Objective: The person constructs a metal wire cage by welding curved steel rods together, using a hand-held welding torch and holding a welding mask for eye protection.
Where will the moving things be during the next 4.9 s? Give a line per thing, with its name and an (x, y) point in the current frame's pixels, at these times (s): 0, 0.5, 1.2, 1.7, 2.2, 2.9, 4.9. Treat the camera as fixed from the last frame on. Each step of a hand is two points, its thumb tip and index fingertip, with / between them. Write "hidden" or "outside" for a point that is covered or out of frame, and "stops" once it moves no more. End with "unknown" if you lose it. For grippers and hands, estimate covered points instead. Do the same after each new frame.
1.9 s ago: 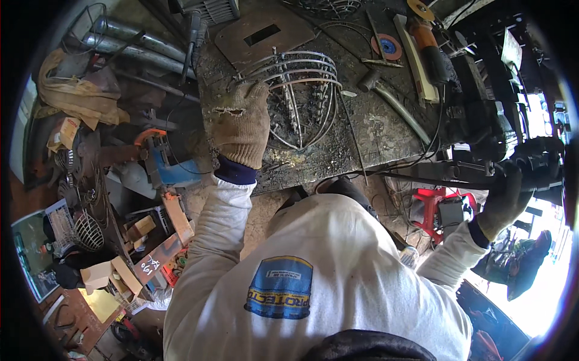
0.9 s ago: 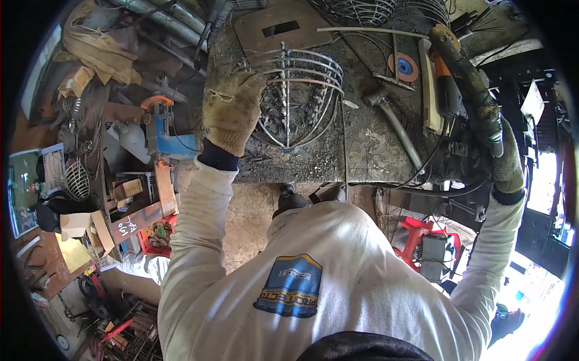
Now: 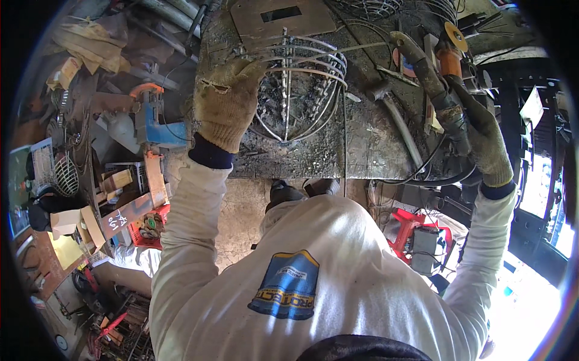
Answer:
welding electrode holder: (436, 88) (435, 88) (435, 90) (435, 91) (431, 87) (444, 79) (454, 73)
left hand: (254, 75)/(259, 65) (255, 76)/(258, 65) (255, 85)/(254, 66) (247, 79)/(246, 58) (249, 81)/(246, 63) (243, 86)/(241, 65) (284, 159)/(270, 165)
right hand: (453, 116)/(448, 84) (453, 113)/(447, 83) (458, 123)/(455, 97) (460, 118)/(452, 89) (456, 107)/(444, 80) (464, 120)/(465, 88) (465, 94)/(456, 64)

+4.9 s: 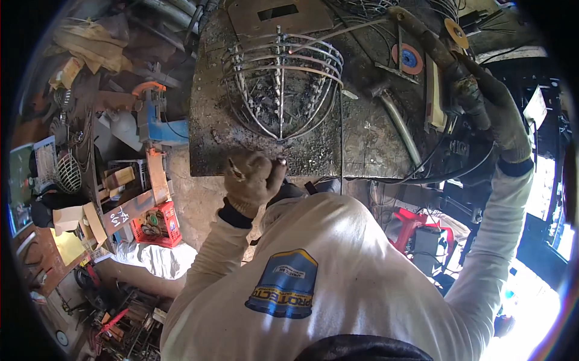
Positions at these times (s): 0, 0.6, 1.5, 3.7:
welding electrode holder: (452, 69) (435, 70) (438, 65) hidden
right hand: (464, 91)/(455, 60) (451, 91)/(443, 62) (458, 89)/(449, 64) (460, 100)/(455, 82)

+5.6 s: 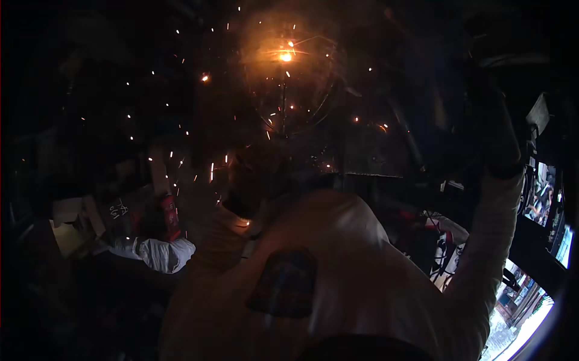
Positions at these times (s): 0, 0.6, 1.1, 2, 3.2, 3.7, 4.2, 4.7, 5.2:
welding electrode holder: hidden (431, 74) (432, 75) (434, 78) (438, 74) (432, 81) (430, 82) (476, 89) (521, 217)
left hand: (285, 167)/(283, 152) (283, 159)/(275, 160) (280, 160)/(275, 153) (284, 160)/(276, 159) (286, 161)/(280, 158) (287, 160)/(275, 163) (285, 161)/(276, 160) (281, 160)/(276, 161) (286, 164)/(274, 169)
right hand: (466, 99)/(461, 76) (455, 89)/(444, 62) (460, 102)/(454, 83) (455, 95)/(444, 70) (463, 93)/(452, 66) (449, 96)/(443, 62) (443, 102)/(438, 64) (488, 117)/(481, 87) (502, 224)/(509, 213)

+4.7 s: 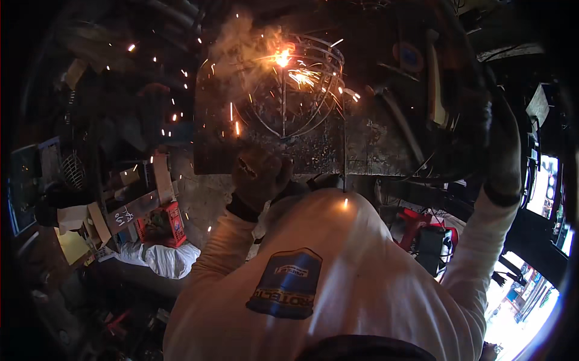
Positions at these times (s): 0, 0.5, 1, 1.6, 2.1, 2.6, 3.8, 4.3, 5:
welding electrode holder: (472, 81) (524, 214) (485, 240) (506, 233) (492, 223) (496, 230) (485, 221) stops
left hand: (283, 161)/(278, 161) (288, 164)/(277, 169) (274, 165)/(267, 163) (275, 157)/(269, 155) (287, 167)/(278, 168) (292, 168)/(281, 167) (229, 84)/(225, 80) stops
right hand: (487, 109)/(479, 80) (506, 219)/(513, 208) (483, 237)/(490, 237) (497, 223)/(501, 229) (497, 213)/(493, 220) (485, 212)/(487, 219) (346, 82)/(349, 75) stops

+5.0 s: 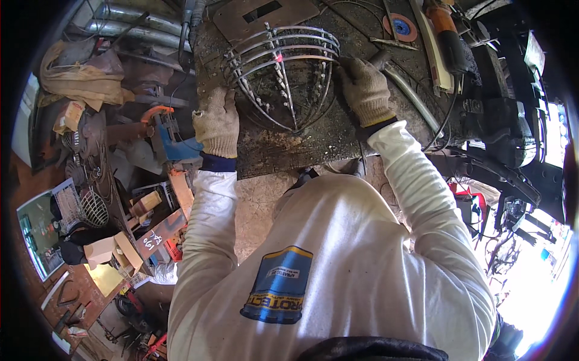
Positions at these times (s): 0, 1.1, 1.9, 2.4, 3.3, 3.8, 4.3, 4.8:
welding electrode holder: (516, 182) (516, 182) (516, 182) (514, 192) (526, 195) (547, 216) (542, 192) (540, 208)
left hand: (230, 91)/(226, 89) (230, 91)/(224, 85) (213, 102)/(204, 94) (226, 136)/(223, 129) (236, 139)/(232, 133) (242, 19)/(221, 14) (252, 24)/(237, 22) (226, 14)/(227, 16)
right hand: (340, 68)/(341, 60) (341, 66)/(343, 58) (436, 101)/(444, 90) (493, 169)/(495, 189) (518, 169)/(515, 184) (531, 199)/(536, 195) (505, 203)/(516, 199) (498, 204)/(512, 190)

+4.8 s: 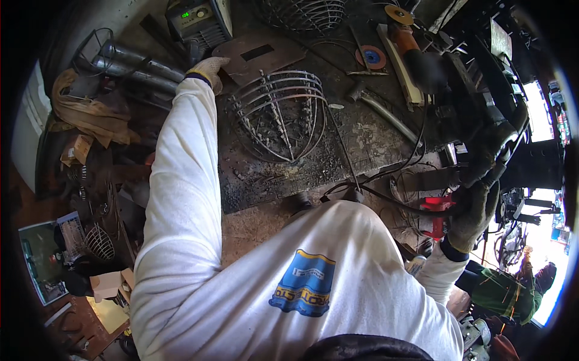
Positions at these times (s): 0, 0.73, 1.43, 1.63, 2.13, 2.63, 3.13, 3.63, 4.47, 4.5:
welding electrode holder: (493, 152) (522, 68) (419, 41) (410, 52) (389, 61) (378, 65) (397, 78) (396, 78) hidden hidden
brown hand-held welding shield: (258, 52) (193, 47) (211, 212) (225, 198) (266, 141) (225, 159) (315, 108) (315, 111) (175, 192) (175, 193)
left hand: (230, 60)/(231, 62) (167, 87)/(173, 75) (197, 288)/(176, 268) (205, 276)/(183, 256) (222, 219)/(206, 200) (200, 235)/(187, 221) (258, 171)/(237, 158) (275, 173)/(251, 163) (188, 275)/(165, 273) (188, 276)/(164, 273)
right hand: (478, 185)/(489, 169) (512, 80)/(508, 66) (428, 66)/(413, 56) (421, 68)/(402, 54) (407, 74)/(388, 53) (399, 78)/(379, 57) (397, 80)/(377, 56) (401, 80)/(380, 59) (401, 72)/(387, 59) (402, 74)/(385, 57)

